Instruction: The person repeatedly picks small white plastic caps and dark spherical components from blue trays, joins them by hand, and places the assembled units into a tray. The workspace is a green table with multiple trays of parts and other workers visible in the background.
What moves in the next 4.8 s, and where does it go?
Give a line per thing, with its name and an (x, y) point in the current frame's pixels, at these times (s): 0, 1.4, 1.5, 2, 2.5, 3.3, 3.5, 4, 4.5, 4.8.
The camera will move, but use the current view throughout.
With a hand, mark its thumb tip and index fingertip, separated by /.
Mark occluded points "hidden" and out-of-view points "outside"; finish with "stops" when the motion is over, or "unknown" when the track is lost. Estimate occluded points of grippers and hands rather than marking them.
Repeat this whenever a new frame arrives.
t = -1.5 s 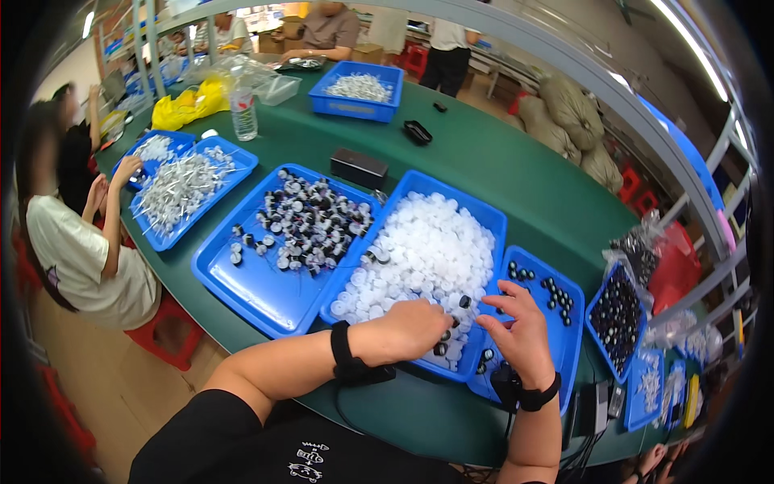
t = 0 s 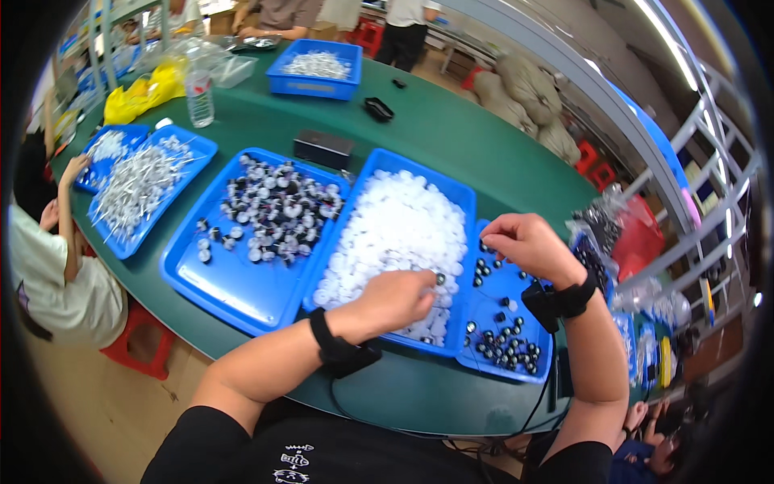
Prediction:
dark round component with wires: (485, 246) (446, 292) (447, 292) (477, 304) hidden hidden hidden hidden hidden hidden
small white plastic cap: hidden (441, 272) (441, 272) (438, 270) (440, 280) (451, 281) stops
left hand: (428, 297)/(428, 288) (443, 276)/(451, 269) (446, 276)/(455, 268) (439, 284)/(444, 263) (439, 292)/(448, 273) (443, 279)/(453, 273) (450, 282)/(457, 281) (442, 274)/(449, 277) stops
right hand: (487, 243)/(484, 239) (452, 295)/(449, 286) (457, 292)/(453, 286) (473, 284)/(468, 278) (461, 291)/(464, 286) (469, 289)/(472, 290) stops

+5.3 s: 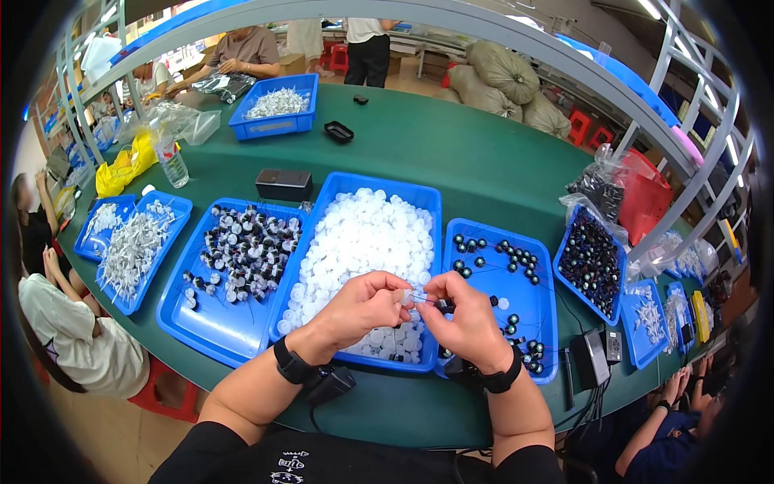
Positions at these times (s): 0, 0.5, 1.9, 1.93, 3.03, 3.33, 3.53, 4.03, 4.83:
left hand: (399, 291)/(408, 291) (400, 294)/(408, 292) (400, 302)/(401, 302) (400, 302)/(402, 303) (404, 313)/(389, 324) (404, 314)/(386, 326) (403, 316)/(394, 329) (400, 314)/(396, 327) (407, 317)/(402, 320)
right hand: (425, 303)/(429, 295) (426, 303)/(426, 300) (422, 303)/(424, 293) (420, 305)/(423, 292) (418, 316)/(417, 288) (419, 315)/(414, 293) stops

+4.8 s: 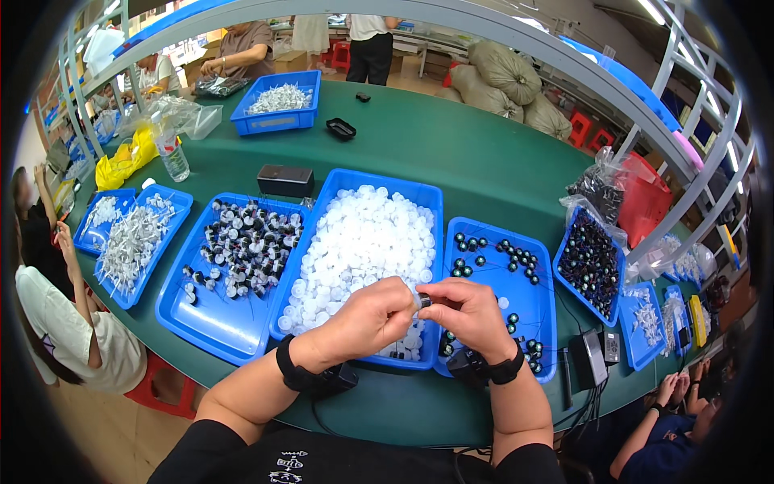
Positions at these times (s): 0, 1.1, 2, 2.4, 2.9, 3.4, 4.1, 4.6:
dark round component with wires: (423, 300) (421, 292) (391, 309) (398, 302) (427, 296) (440, 302) (464, 306) (465, 305)
left hand: (408, 315)/(403, 317) (402, 307)/(411, 285) (375, 298)/(393, 278) (399, 313)/(404, 299) (399, 290)/(409, 276) (374, 319)/(382, 310) (407, 295)/(415, 277) (403, 287)/(420, 276)
right hand: (420, 313)/(418, 292) (430, 295)/(422, 266) (415, 316)/(414, 310) (419, 304)/(419, 300) (442, 283)/(434, 281) (443, 283)/(436, 279) (436, 292)/(434, 285) (434, 298)/(436, 300)

